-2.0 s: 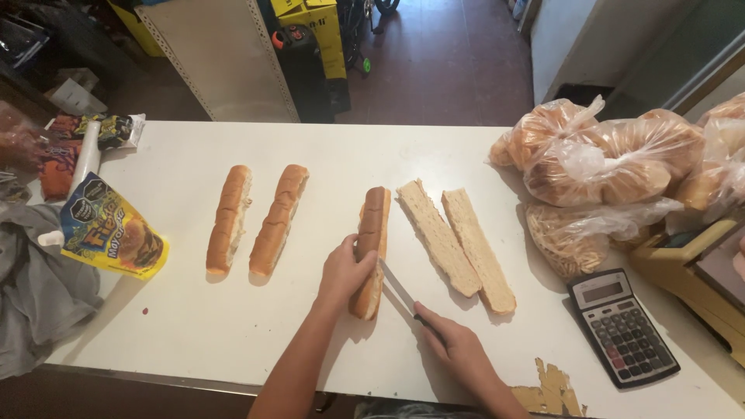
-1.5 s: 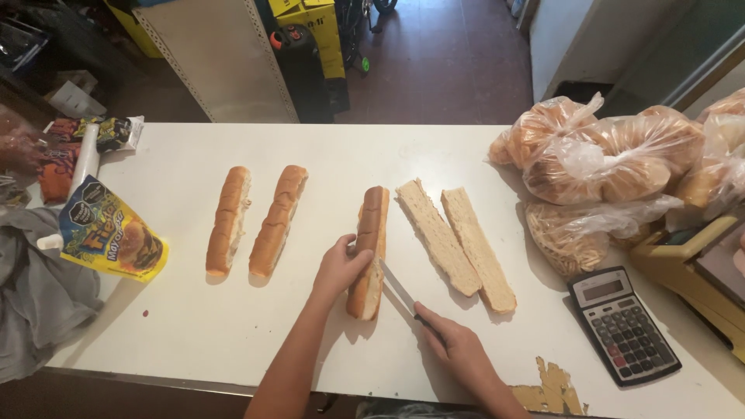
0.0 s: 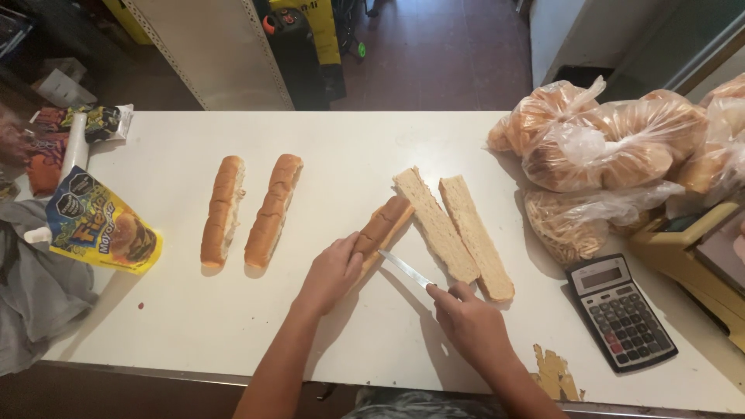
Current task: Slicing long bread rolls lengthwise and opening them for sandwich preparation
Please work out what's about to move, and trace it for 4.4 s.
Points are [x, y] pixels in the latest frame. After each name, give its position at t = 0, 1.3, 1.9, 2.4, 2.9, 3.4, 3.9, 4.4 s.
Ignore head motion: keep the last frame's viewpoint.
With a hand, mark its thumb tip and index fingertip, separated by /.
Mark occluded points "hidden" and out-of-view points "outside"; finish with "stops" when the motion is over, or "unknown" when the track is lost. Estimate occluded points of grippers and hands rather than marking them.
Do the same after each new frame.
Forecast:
black-handled knife: [421, 280] [425, 270] [459, 274] [454, 320] [431, 326] [417, 320] [405, 316] [419, 316]
long bread roll: [372, 239] [378, 237] [380, 248] [366, 253] [368, 252] [358, 250] [364, 249] [365, 250]
left hand: [357, 253]/[364, 247] [384, 256]/[367, 243] [359, 270]/[371, 237] [394, 293]/[398, 262] [415, 312]/[401, 304] [373, 258]/[355, 225] [376, 259]/[365, 227] [377, 261]/[366, 227]
right hand: [440, 306]/[432, 288] [453, 295]/[435, 279] [485, 300]/[469, 281] [486, 350]/[465, 324] [453, 347]/[440, 326] [440, 336]/[422, 319] [428, 333]/[409, 316] [429, 323]/[437, 333]

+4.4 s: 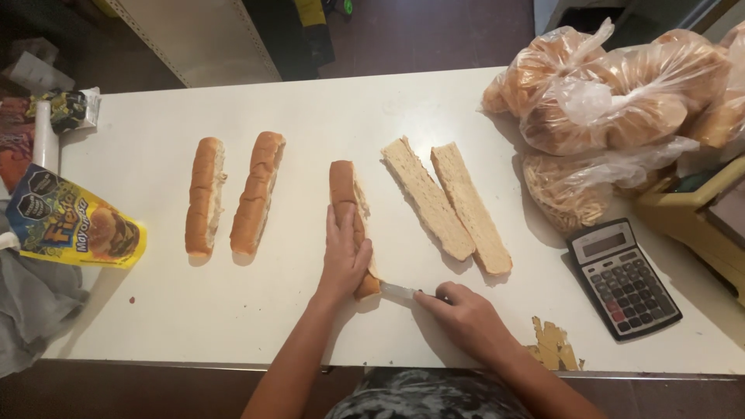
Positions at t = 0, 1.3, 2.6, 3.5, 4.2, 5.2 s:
black-handled knife: [412, 296] [427, 296] [431, 176] [424, 212] [433, 216] [437, 218]
long bread roll: [353, 230] [350, 231] [372, 257] [393, 249] [394, 260] [388, 254]
left hand: [366, 241]/[353, 206] [356, 218]/[330, 202] [379, 265]/[357, 211] [404, 274]/[397, 215] [400, 278]/[389, 223] [396, 268]/[377, 219]
right hand: [422, 303]/[431, 312] [461, 314]/[438, 295] [407, 217]/[418, 210] [397, 270]/[405, 238] [396, 269]/[416, 247] [385, 270]/[422, 247]

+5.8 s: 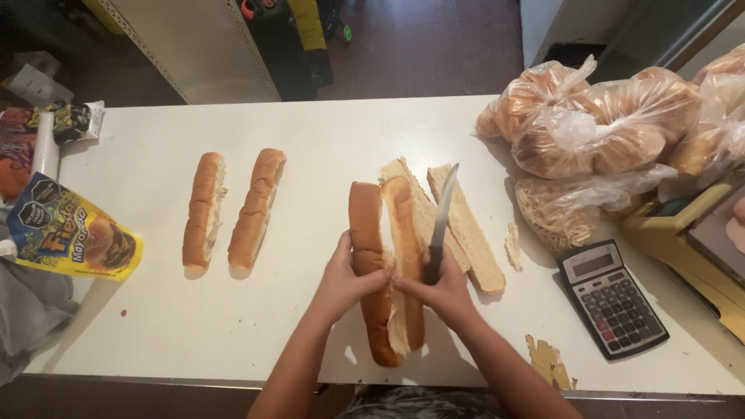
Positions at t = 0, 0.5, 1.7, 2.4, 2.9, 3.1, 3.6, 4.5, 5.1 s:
black-handled knife: [439, 230] [422, 224] [352, 317] [347, 300] [360, 312] [364, 309] [355, 314] [387, 352] [438, 367]
long bread roll: [387, 270] [371, 264] [369, 272] stops
left hand: [390, 277]/[371, 227] [381, 258]/[350, 225] [387, 320]/[362, 261] [384, 312]/[365, 260] [389, 317]/[394, 265] [389, 316]/[395, 265] [386, 324]/[394, 268] [393, 321]/[394, 263] [391, 321]/[385, 258]
right hand: [381, 287]/[418, 263] [396, 274]/[421, 251] [418, 351]/[402, 307] [399, 332]/[390, 294] [418, 348]/[397, 306] [418, 350]/[398, 307] [406, 322]/[387, 294] [451, 399]/[426, 362] [503, 401]/[473, 357]

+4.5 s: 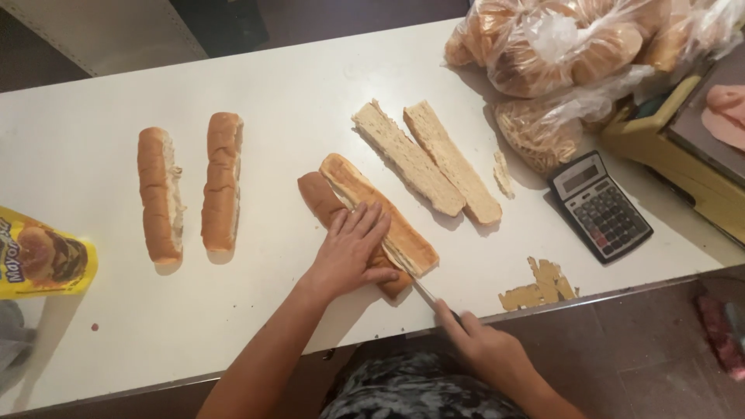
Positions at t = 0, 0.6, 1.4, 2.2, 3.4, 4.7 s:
black-handled knife: [432, 300] [487, 302] [463, 249] stops
long bread roll: [363, 228] [368, 229] [361, 230] [320, 239] [233, 218] [298, 219]
bottom half of bread roll: hidden hidden [383, 212] [377, 222] [373, 222] [371, 223]
left hand: [399, 273]/[388, 215] [398, 273]/[379, 211] [382, 249]/[338, 222] [345, 258]/[294, 230] [277, 245]/[200, 219] [327, 251]/[266, 216]
right hand: [469, 334]/[440, 305] [519, 324]/[486, 290] [418, 269]/[413, 250] [406, 267]/[387, 252] [411, 263]/[387, 252] [366, 241]/[356, 245]

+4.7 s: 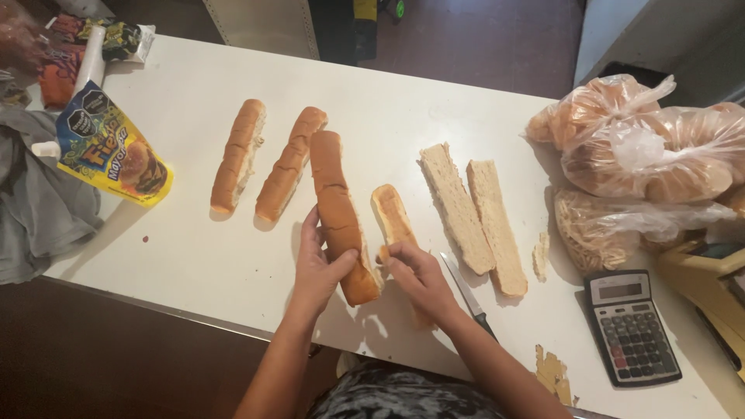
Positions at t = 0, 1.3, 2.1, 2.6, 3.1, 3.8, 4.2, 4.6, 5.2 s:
long bread roll: [341, 218] [328, 215] [326, 222] [321, 218] [348, 227] [329, 248] [355, 237] [354, 233] [369, 202]
bottom half of bread roll: [402, 247] [400, 243] [401, 245] [405, 251] [405, 251] [405, 251] [401, 249] [409, 231] [407, 209]
thin bread strip: [382, 256] [377, 263] [378, 267] [386, 265] [399, 271] [562, 263] [561, 273] stops
left hand: [354, 255]/[317, 204] [343, 254]/[304, 203] [342, 258]/[304, 208] [338, 259]/[298, 210] [366, 267]/[331, 220] [343, 275]/[308, 234] [370, 276]/[353, 244] [370, 287]/[356, 253] [392, 252]/[371, 218]
right hand: [392, 260]/[381, 261] [393, 258]/[384, 247] [391, 271]/[394, 274] [404, 272]/[392, 258] [407, 269]/[401, 270] [551, 283]/[586, 265] [405, 307]/[416, 272] [421, 277]/[427, 262] [425, 248]/[420, 227]

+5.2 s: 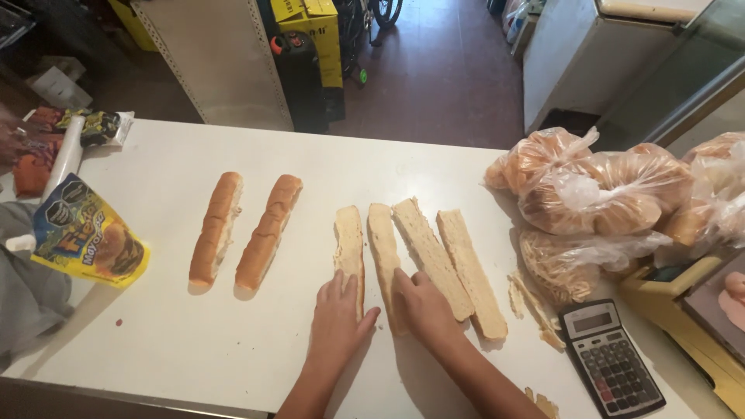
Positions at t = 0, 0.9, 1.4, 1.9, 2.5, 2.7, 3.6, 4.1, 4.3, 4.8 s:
black-handled knife: [461, 356] [461, 356] [461, 356] [469, 360] [404, 344] [375, 350] [363, 349] [345, 329] [358, 302] [354, 317]
long bread roll: [269, 233] [269, 233] [271, 226] [275, 241] [286, 266] [299, 274] [312, 295] [338, 304] [356, 277] [346, 275]
bottom half of bread roll: [387, 265] [381, 288] stops
left hand: [377, 309]/[353, 276] [350, 302]/[337, 275] [277, 259]/[249, 242] [276, 278]/[264, 262] [260, 288]/[290, 264] [302, 299]/[298, 273] [303, 305]/[319, 307] [339, 320]/[346, 301] [337, 344]/[357, 302] [330, 322]/[344, 311]
right hand: [407, 302]/[400, 281] [402, 299]/[401, 279] [474, 383]/[486, 354] [484, 377]/[483, 368] [449, 358]/[435, 330] [423, 355]/[412, 327] [417, 350]/[399, 324] [379, 328]/[365, 304] [399, 310]/[387, 287] [393, 322]/[377, 301]

